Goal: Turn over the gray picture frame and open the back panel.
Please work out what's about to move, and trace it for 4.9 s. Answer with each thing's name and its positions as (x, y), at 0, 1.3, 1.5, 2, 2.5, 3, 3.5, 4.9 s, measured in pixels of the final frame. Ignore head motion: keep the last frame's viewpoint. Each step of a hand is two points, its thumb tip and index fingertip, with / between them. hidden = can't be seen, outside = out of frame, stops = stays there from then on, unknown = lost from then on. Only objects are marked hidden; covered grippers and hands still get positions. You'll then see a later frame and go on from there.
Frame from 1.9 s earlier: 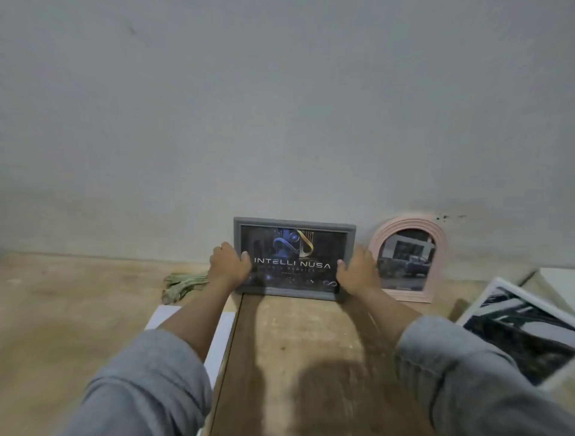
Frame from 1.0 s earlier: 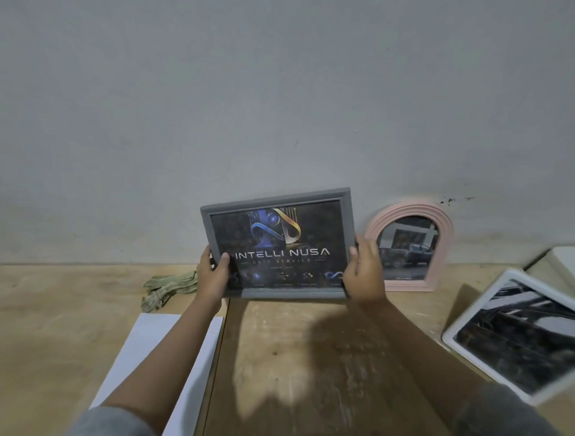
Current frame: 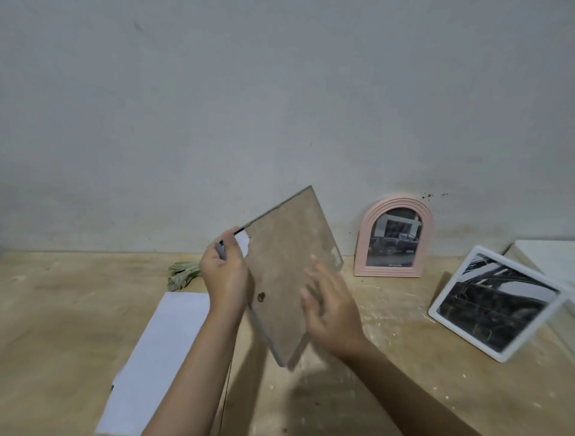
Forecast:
gray picture frame: (280, 274) (313, 335) (312, 339) stops
brown back panel: (286, 272) (315, 336) (314, 340) (319, 339) (319, 340) (318, 340) (319, 337) (317, 327)
left hand: (223, 231)/(238, 233) (290, 330)/(257, 315) (293, 341)/(246, 311) (288, 369)/(247, 331) (279, 381)/(248, 344) (283, 383)/(245, 347) (286, 380)/(243, 343) (287, 354)/(259, 330)
right hand: (303, 288)/(302, 268) (357, 337)/(373, 328) (344, 355)/(383, 330) (310, 342)/(326, 313) (258, 339)/(259, 302) (254, 337)/(258, 305) (253, 335)/(261, 305) (358, 332)/(378, 316)

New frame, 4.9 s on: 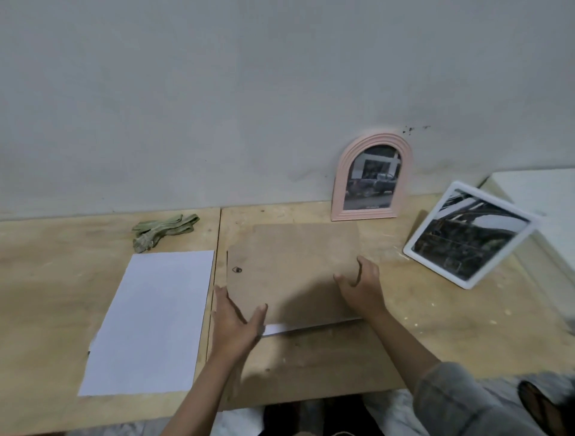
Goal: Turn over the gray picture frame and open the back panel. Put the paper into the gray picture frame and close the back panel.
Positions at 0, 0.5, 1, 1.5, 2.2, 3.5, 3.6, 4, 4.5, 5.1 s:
brown back panel: (296, 276) (395, 316) (469, 341) (473, 340) (472, 343) (472, 343) (472, 343) (472, 343) (472, 343) hidden
paper with dark logo print: (272, 330) (272, 330) (272, 330) (272, 330) (272, 330) (293, 284) (294, 282) (302, 281) (327, 283) (212, 328)
left hand: (267, 305)/(237, 284) (355, 324)/(315, 293) (434, 358)/(391, 307) (430, 363)/(394, 319) (309, 323)/(294, 309) (267, 318)/(257, 310) (266, 319)/(257, 310) (270, 323)/(259, 319) (257, 303)/(256, 317) (141, 387)/(141, 407)
right hand: (337, 277)/(357, 260) (432, 325)/(455, 317) (498, 358)/(523, 355) (471, 349)/(503, 339) (360, 305)/(367, 283) (324, 285)/(349, 265) (329, 276)/(352, 261) (354, 269)/(350, 265) (382, 270)/(382, 265) (270, 277)/(266, 280)

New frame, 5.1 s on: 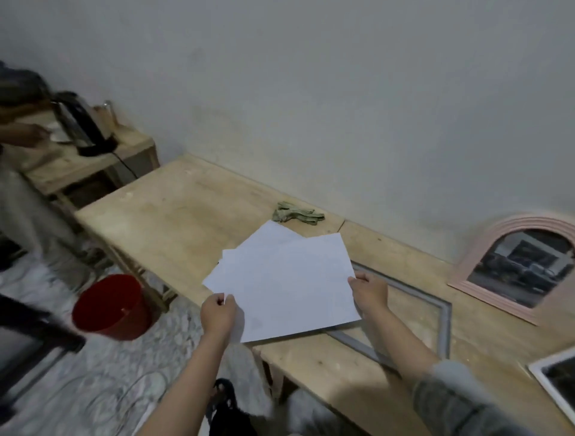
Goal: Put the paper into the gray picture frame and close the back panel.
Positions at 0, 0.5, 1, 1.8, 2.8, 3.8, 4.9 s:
paper with dark logo print: (289, 288) (190, 243) (169, 225) (176, 227) stops
white paper with blue logo: (261, 245) (261, 245) (261, 245) (261, 245) (255, 270) (302, 262) (360, 308)
left hand: (228, 298)/(224, 308) (137, 268)/(132, 271) (141, 248)/(128, 241) (154, 260)/(146, 245) (218, 282)/(197, 274) (258, 251)/(248, 249) (326, 307)/(320, 270)
right hand: (349, 280)/(345, 281) (235, 220)/(228, 216) (198, 200)/(203, 195) (206, 230)/(218, 218) (278, 252)/(295, 234) (362, 262)/(358, 265) (421, 340)/(427, 335)

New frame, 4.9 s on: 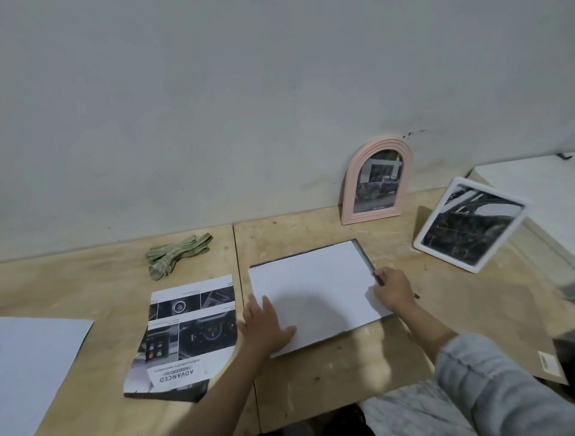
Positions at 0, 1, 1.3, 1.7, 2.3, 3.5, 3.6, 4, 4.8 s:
brown back panel: (481, 325) (481, 325) (481, 325) (475, 312) (473, 318) (394, 285) (371, 285) (330, 293) (327, 293)
white paper with blue logo: (317, 297) (317, 293) (299, 297) (299, 297) (299, 297) (299, 297) (299, 297) hidden hidden
left hand: (296, 324)/(263, 292) (302, 336)/(270, 289) (369, 307)/(338, 281) (438, 313)/(416, 295) (447, 313)/(421, 294) (357, 285)/(342, 282) (335, 287)/(318, 286) (296, 306)/(275, 302) (297, 314)/(269, 304)
right hand: (375, 287)/(375, 279) (368, 310)/(355, 261) (391, 297)/(389, 273) (477, 318)/(492, 310) (516, 326)/(532, 328) (436, 280)/(449, 274) (410, 276)/(421, 270) (360, 277)/(369, 271) (353, 299)/(361, 270)

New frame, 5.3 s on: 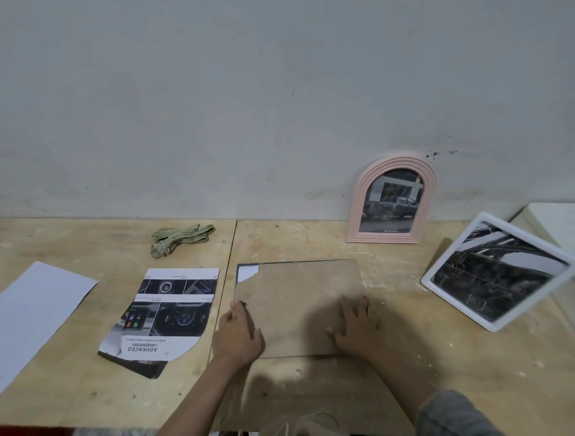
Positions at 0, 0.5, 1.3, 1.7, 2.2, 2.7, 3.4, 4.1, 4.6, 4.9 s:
brown back panel: (300, 308) (300, 307) (299, 296) (307, 307) (306, 307) (306, 306) (308, 305) (304, 305) stops
left hand: (258, 325)/(235, 297) (265, 352)/(241, 301) (246, 332)/(238, 283) (267, 349)/(247, 298) (279, 347)/(260, 284) (277, 343)/(261, 279) (272, 336)/(241, 310) (264, 342)/(235, 328) (254, 359)/(234, 338) (254, 369)/(240, 357)
right hand: (326, 326)/(342, 295) (344, 351)/(343, 293) (346, 335)/(333, 283) (347, 336)/(334, 289) (346, 324)/(333, 263) (347, 323)/(337, 263) (294, 325)/(242, 286) (267, 305)/(240, 287) (254, 323)/(230, 321) (256, 325)/(233, 323)

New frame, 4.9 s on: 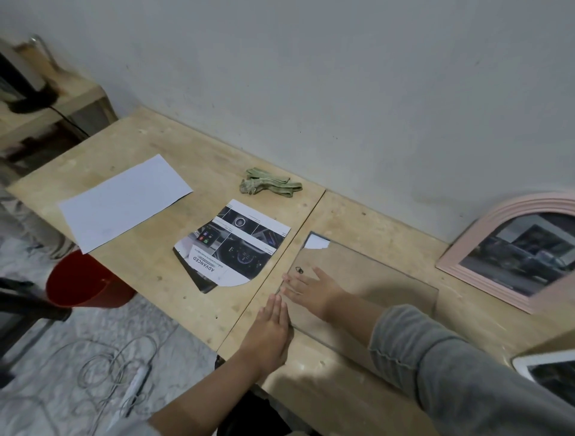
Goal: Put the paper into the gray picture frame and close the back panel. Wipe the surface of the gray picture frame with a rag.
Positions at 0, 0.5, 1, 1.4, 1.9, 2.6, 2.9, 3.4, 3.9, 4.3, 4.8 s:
gray picture frame: (357, 306) (357, 306) (352, 305) (354, 306) (354, 256) (386, 259) (394, 273) (304, 280) (173, 227) (145, 209) (155, 198)
brown back panel: (357, 306) (347, 305) (349, 303) (351, 304) (351, 254) hidden hidden hidden hidden hidden hidden
white paper with blue logo: hidden hidden hidden hidden hidden (386, 256) (393, 271) (304, 279) (182, 231) (155, 215) (165, 204)
green rag: (269, 183) (269, 183) (269, 183) (269, 183) (269, 183) (269, 183) (269, 183) (269, 183) (269, 183) (264, 181) (258, 152)
left hand: (283, 335)/(274, 316) (299, 329)/(279, 295) (300, 312)/(282, 292) (297, 299)/(284, 303) (294, 232)/(301, 225) (447, 363)/(426, 291) (316, 237)/(285, 227) (223, 237)/(235, 259) (102, 207)/(116, 235) (75, 192)/(88, 221) (82, 179)/(100, 210)
right hand: (302, 298)/(282, 283) (337, 312)/(320, 275) (381, 364)/(390, 358) (379, 361)/(386, 344) (391, 286)/(391, 290) (469, 236)/(453, 244) (505, 274)/(480, 274) (388, 260)/(372, 264) (278, 195)/(277, 194) (273, 191)/(269, 180) (265, 163)/(267, 153)

